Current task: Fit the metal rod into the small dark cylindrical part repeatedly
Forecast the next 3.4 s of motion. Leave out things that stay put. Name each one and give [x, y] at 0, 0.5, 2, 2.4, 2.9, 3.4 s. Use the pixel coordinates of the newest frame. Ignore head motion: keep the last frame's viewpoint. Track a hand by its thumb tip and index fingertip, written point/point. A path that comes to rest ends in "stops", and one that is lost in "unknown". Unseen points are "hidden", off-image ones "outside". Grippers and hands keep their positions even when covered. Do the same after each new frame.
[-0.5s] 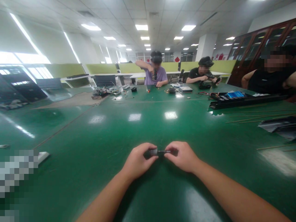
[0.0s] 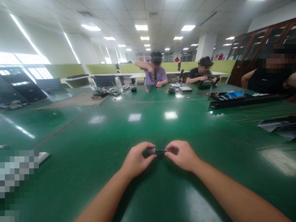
dark cylindrical part with silver collar and metal rod: [153, 151] [152, 150] [143, 141] [119, 138] [87, 165] outside
left hand: [154, 155]/[155, 149] [153, 154]/[154, 148] [147, 144]/[146, 135] [128, 138]/[122, 132] unknown
right hand: [167, 153]/[166, 153] [167, 153]/[167, 152] [171, 150]/[170, 148] [169, 150]/[169, 148] [169, 153]/[167, 150] [163, 154]/[161, 155]

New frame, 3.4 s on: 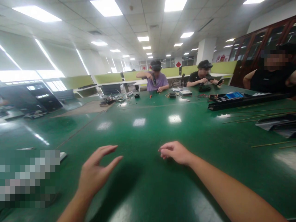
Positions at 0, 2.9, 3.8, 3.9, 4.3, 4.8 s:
dark cylindrical part with silver collar and metal rod: [49, 199] [89, 155] [150, 150] [151, 150] [152, 153] [153, 153]
left hand: [120, 159]/[117, 150] [99, 156]/[94, 154] [154, 154]/[155, 148] [155, 156]/[157, 149] [156, 158]/[157, 152] [156, 158]/[158, 153]
right hand: [160, 152]/[159, 153] [161, 158]/[159, 155] [163, 157]/[160, 147] [163, 158]/[159, 148] [162, 160]/[159, 154] [161, 159]/[158, 155]

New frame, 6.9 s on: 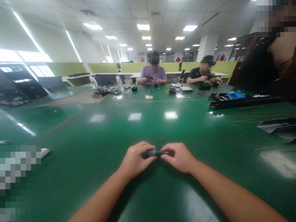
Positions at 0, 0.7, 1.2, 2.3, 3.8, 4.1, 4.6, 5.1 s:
dark cylindrical part with silver collar and metal rod: [153, 153] [151, 152] [151, 151] [150, 151] [139, 138] [104, 150] [82, 167] [20, 215]
left hand: [154, 157]/[156, 150] [153, 156]/[155, 149] [153, 155]/[154, 149] [151, 154]/[153, 148] [143, 139]/[141, 136] [107, 154]/[104, 149] unknown
right hand: [163, 157]/[160, 154] [163, 155]/[162, 154] [163, 155]/[162, 153] [164, 154]/[163, 152] [166, 149]/[165, 147] [165, 150]/[164, 148] [164, 150]/[164, 149] [162, 155]/[159, 154]

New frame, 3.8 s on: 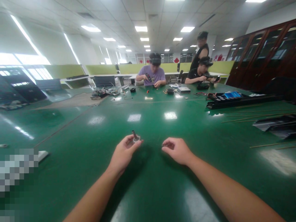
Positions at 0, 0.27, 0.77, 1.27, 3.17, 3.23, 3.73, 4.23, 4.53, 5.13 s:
dark cylindrical part with silver collar and metal rod: [136, 138] [102, 151] [80, 168] [20, 214] hidden hidden hidden [102, 145] [150, 138] [154, 146]
left hand: [140, 140]/[139, 136] [105, 155]/[101, 150] unknown
right hand: [163, 149]/[162, 147] [162, 149]/[161, 148] [161, 150]/[161, 149] [158, 155]/[156, 154] [152, 162]/[151, 162] [151, 162]/[150, 162] [158, 163]/[156, 163] [156, 159]/[155, 158] [162, 151]/[161, 140] [163, 154]/[159, 145]

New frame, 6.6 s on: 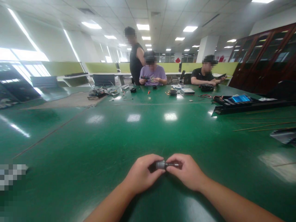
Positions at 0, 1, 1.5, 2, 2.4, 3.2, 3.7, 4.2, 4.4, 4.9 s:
dark cylindrical part with silver collar and metal rod: [161, 165] [160, 163] [160, 163] [159, 162] [158, 162] [158, 161] stops
left hand: [163, 170]/[164, 163] [162, 168]/[162, 160] [161, 168]/[162, 160] [160, 167]/[162, 159] [160, 166]/[161, 158] [159, 166]/[161, 158] [159, 166]/[160, 157] stops
right hand: [168, 168]/[165, 166] [168, 165]/[166, 164] [169, 165]/[168, 164] [170, 164]/[168, 162] [170, 164]/[169, 162] [171, 163]/[169, 161] stops

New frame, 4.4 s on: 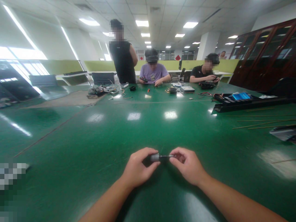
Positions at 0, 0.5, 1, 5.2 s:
right hand: [171, 159]/[170, 157] [171, 159]/[170, 157] [171, 158]/[170, 157] [169, 165]/[163, 164]

